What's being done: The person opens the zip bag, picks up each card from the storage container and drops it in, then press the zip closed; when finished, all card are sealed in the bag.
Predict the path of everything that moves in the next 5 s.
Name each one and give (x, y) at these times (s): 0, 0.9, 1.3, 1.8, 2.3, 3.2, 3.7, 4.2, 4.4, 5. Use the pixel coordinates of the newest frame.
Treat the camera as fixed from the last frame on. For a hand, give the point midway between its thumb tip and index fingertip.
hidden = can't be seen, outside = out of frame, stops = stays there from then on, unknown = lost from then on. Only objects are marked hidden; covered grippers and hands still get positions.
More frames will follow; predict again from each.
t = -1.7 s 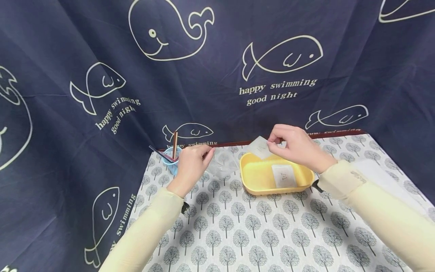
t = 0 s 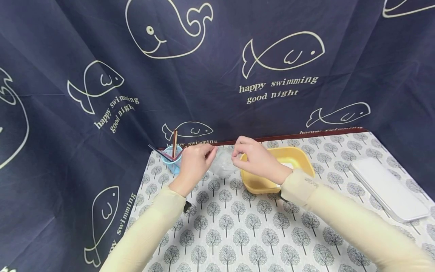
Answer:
white paper card: (287, 166) (287, 166) (287, 166) (287, 166) (287, 166) (287, 166) (287, 166) (287, 166) (287, 166) (282, 176)
right hand: (238, 159) (231, 163) (231, 165) (234, 163) (249, 154) (285, 174) (288, 177) (282, 175) (282, 174) (283, 169)

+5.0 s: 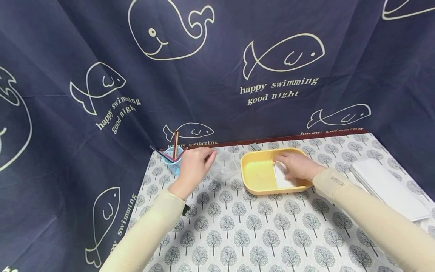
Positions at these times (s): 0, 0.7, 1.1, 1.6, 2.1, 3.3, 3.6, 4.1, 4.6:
white paper card: (283, 175) (285, 172) (284, 174) (279, 167) (261, 149) (230, 159) (227, 162) (226, 162) (224, 163)
right hand: (284, 170) (291, 167) (289, 167) (288, 158) (275, 145) (246, 155) (241, 161) (237, 164) (233, 165)

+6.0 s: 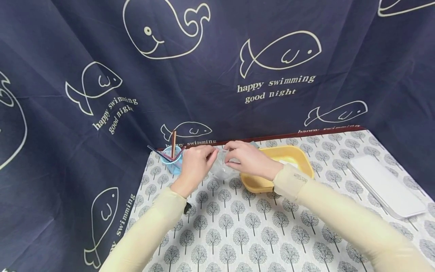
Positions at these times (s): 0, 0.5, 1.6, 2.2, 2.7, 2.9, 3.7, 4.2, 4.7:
white paper card: (281, 176) (281, 176) (281, 176) (281, 176) (279, 172) (277, 172) (281, 169) (267, 154) (241, 145)
right hand: (231, 164) (241, 153) (283, 163) (289, 175) (285, 169) (283, 165) (287, 160) (280, 145) (262, 139)

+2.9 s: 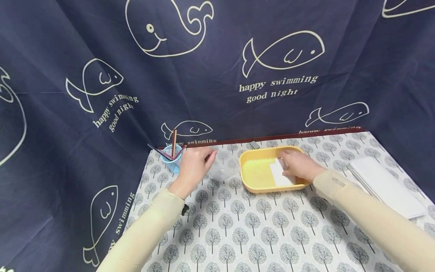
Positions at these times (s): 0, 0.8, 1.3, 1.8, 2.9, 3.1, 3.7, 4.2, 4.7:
white paper card: (281, 172) (287, 170) (277, 155) (252, 145) (227, 162) (226, 162) (222, 162) (220, 162) hidden
right hand: (284, 165) (289, 160) (281, 145) (264, 139) (236, 156) (233, 159) (229, 164) (227, 168) (226, 167)

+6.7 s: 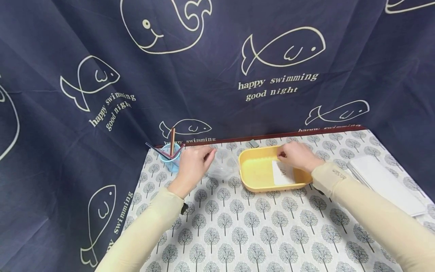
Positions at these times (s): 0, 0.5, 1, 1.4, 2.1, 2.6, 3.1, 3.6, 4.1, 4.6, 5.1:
white paper card: (283, 173) (283, 173) (283, 173) (283, 172) (288, 172) (284, 162) (271, 153) (250, 158) (236, 166) (231, 165) (226, 165)
right hand: (284, 158) (284, 170) (285, 173) (284, 165) (288, 161) (282, 151) (269, 142) (249, 148) (240, 157) (236, 161) (231, 165)

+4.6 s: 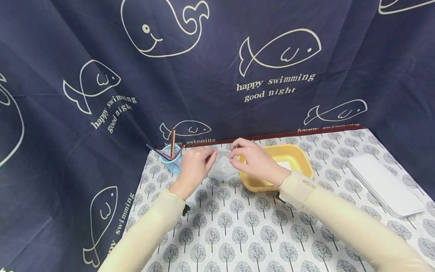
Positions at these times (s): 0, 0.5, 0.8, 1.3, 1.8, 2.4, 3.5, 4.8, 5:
right hand: (234, 161) (230, 164) (227, 168) (225, 170) (225, 169) (229, 162) (265, 150) (284, 173) (285, 173)

